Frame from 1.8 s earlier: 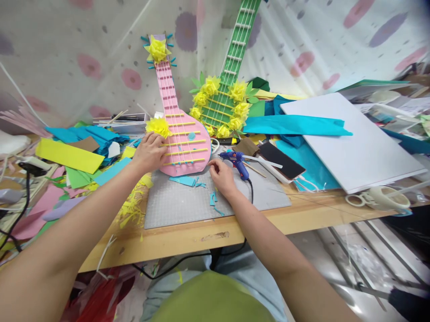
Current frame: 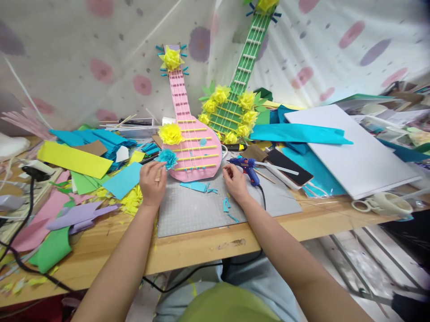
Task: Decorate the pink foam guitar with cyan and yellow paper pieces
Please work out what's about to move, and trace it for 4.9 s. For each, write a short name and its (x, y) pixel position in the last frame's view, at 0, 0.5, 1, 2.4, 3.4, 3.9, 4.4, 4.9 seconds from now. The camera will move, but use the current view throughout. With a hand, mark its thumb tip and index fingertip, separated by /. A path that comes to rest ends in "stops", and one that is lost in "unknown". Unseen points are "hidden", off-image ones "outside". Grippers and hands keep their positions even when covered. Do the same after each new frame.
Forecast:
blue hot glue gun: (247, 167) (247, 167) (247, 167) (247, 167) (247, 167) (248, 166) (250, 152) (226, 171)
small cyan paper leaf: (191, 154) (191, 154) (191, 154) (191, 154) (198, 145) (201, 141) (197, 172) (193, 172)
left hand: (164, 169)/(166, 164) (169, 162)/(168, 157) (165, 161)/(161, 162) (67, 180)/(54, 186) (202, 143)/(198, 138) (204, 140)/(202, 141) (201, 174)/(196, 175) (196, 173)/(192, 173)
right hand: (224, 171)/(223, 170) (223, 177)/(219, 175) (222, 177)/(219, 175) (218, 179)/(215, 177) (238, 185)/(237, 187) (246, 173)/(252, 170) (241, 157)/(241, 160) (218, 177)/(217, 176)

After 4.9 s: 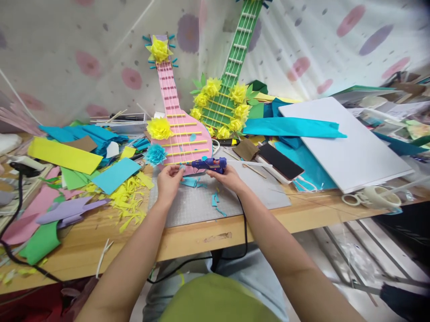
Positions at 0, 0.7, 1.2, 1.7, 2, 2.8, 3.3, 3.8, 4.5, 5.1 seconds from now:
blue hot glue gun: (212, 165) (212, 166) (211, 167) (211, 165) (227, 157) (233, 159) stops
small cyan paper leaf: (183, 167) (184, 167) (184, 167) (186, 167) (192, 172) (184, 165) (185, 162) (180, 155) (183, 149) hidden
left hand: (185, 168)/(181, 168) (186, 169)/(182, 169) (188, 170)/(184, 170) (188, 170)/(185, 170) (192, 172)/(191, 171) (187, 167)/(181, 166) (186, 164)/(181, 163) (183, 157)/(182, 159) (168, 153)/(169, 153) (159, 157)/(160, 156)
right hand: (205, 172)/(207, 171) (206, 173)/(205, 169) (206, 173)/(205, 169) (206, 173)/(205, 169) (219, 162)/(222, 167) (227, 164)/(233, 166) (216, 178)/(224, 178) (182, 157)/(185, 157) (188, 151)/(186, 150) (168, 152)/(168, 151)

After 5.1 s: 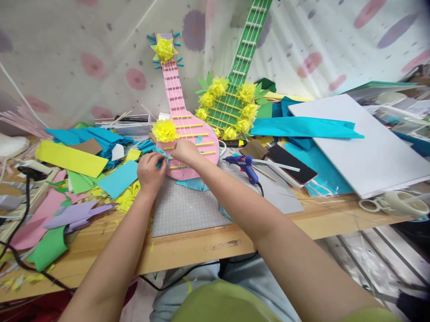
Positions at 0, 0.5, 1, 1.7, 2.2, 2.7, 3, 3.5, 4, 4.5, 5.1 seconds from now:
small cyan paper leaf: (199, 140) (199, 140) (199, 140) (199, 140) (199, 140) (199, 140) (199, 140) (199, 138) (202, 153) (202, 174) (206, 175)
left hand: (164, 159)/(166, 158) (164, 159)/(166, 158) (164, 159)/(165, 158) (164, 159)/(165, 158) (164, 159)/(165, 158) (158, 157)/(160, 155) (172, 166)/(169, 149) (145, 169)/(135, 157) (171, 170)/(164, 159) (203, 179)/(193, 170) (191, 182)/(184, 174)
right hand: (174, 154)/(174, 153) (168, 153)/(171, 151) (168, 150)/(170, 153) (169, 154)/(168, 149) (168, 156)/(169, 152) (189, 152)/(187, 150) (209, 148)/(209, 149) (198, 139)/(204, 140) (200, 152)/(206, 152) (198, 176)/(204, 173) (202, 177)/(208, 174)

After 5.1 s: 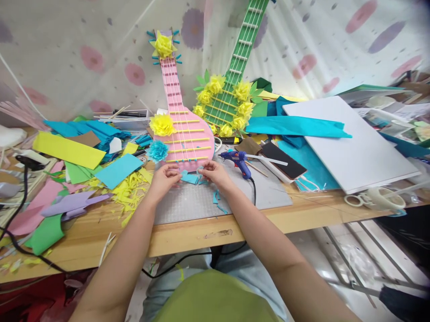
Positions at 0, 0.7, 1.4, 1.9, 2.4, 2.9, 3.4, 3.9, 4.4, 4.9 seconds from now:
blue hot glue gun: (239, 160) (239, 160) (239, 160) (239, 160) (239, 160) (235, 158) (212, 165) (210, 167) (210, 166) (220, 161)
small cyan paper leaf: (200, 168) (192, 170) (197, 167) (191, 169) (181, 166) (180, 166) (184, 167) (184, 167) (185, 167) (189, 168)
left hand: (186, 175)/(179, 168) (196, 173)/(191, 167) (192, 169)/(188, 168) (193, 170)/(190, 167) (183, 166)/(179, 167) (181, 166)/(178, 167) (183, 168)/(182, 167) (183, 167)/(181, 167) (184, 168)/(182, 168) (188, 169)/(186, 169)
right hand: (196, 170)/(202, 168) (191, 172)/(195, 170) (197, 167)/(201, 165) (191, 170)/(192, 169) (227, 178)/(229, 179) (230, 165)/(236, 165) (206, 174)/(209, 176) (206, 175)/(207, 174) (206, 175)/(207, 173) (212, 168)/(214, 169)

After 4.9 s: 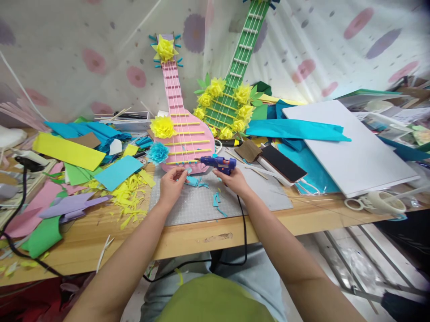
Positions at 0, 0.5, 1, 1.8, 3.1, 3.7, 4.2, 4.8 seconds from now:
blue hot glue gun: (220, 164) (238, 159) stops
small cyan paper leaf: (189, 170) (169, 159) (140, 149) (168, 160) (180, 142) hidden hidden hidden
left hand: (188, 171)/(186, 171) (166, 160)/(166, 159) (139, 149)/(131, 139) (165, 162)/(160, 146) (167, 157)/(168, 154) (162, 162)/(168, 157) stops
right hand: (213, 170)/(215, 171) (232, 163)/(238, 165) (223, 177)/(232, 178) (170, 161)/(172, 153) (183, 144)/(181, 144) (168, 143)/(166, 144) (166, 146)/(164, 146) (166, 137)/(165, 146)

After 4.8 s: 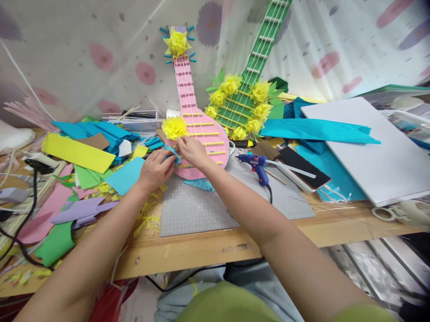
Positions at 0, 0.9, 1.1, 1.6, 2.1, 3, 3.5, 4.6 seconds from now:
blue hot glue gun: (257, 164) (257, 164) (257, 164) (257, 164) (257, 164) (253, 161) (236, 169) (225, 177)
small cyan paper piece: hidden hidden hidden (193, 184) (192, 184) (190, 173) (193, 175) (188, 172)
left hand: (173, 164)/(178, 160) (171, 163)/(176, 158) (175, 166)/(178, 159) (197, 186)/(195, 182) (192, 184)/(193, 184) (190, 175)/(187, 177) (196, 176)/(192, 179) (187, 174)/(185, 174)
right hand: (178, 138)/(177, 148) (191, 139)/(186, 146) (213, 151)/(209, 156) (213, 183)/(210, 182) (223, 178)/(221, 176) (245, 166)/(249, 167) (227, 175)/(226, 176) (219, 183)/(216, 179)

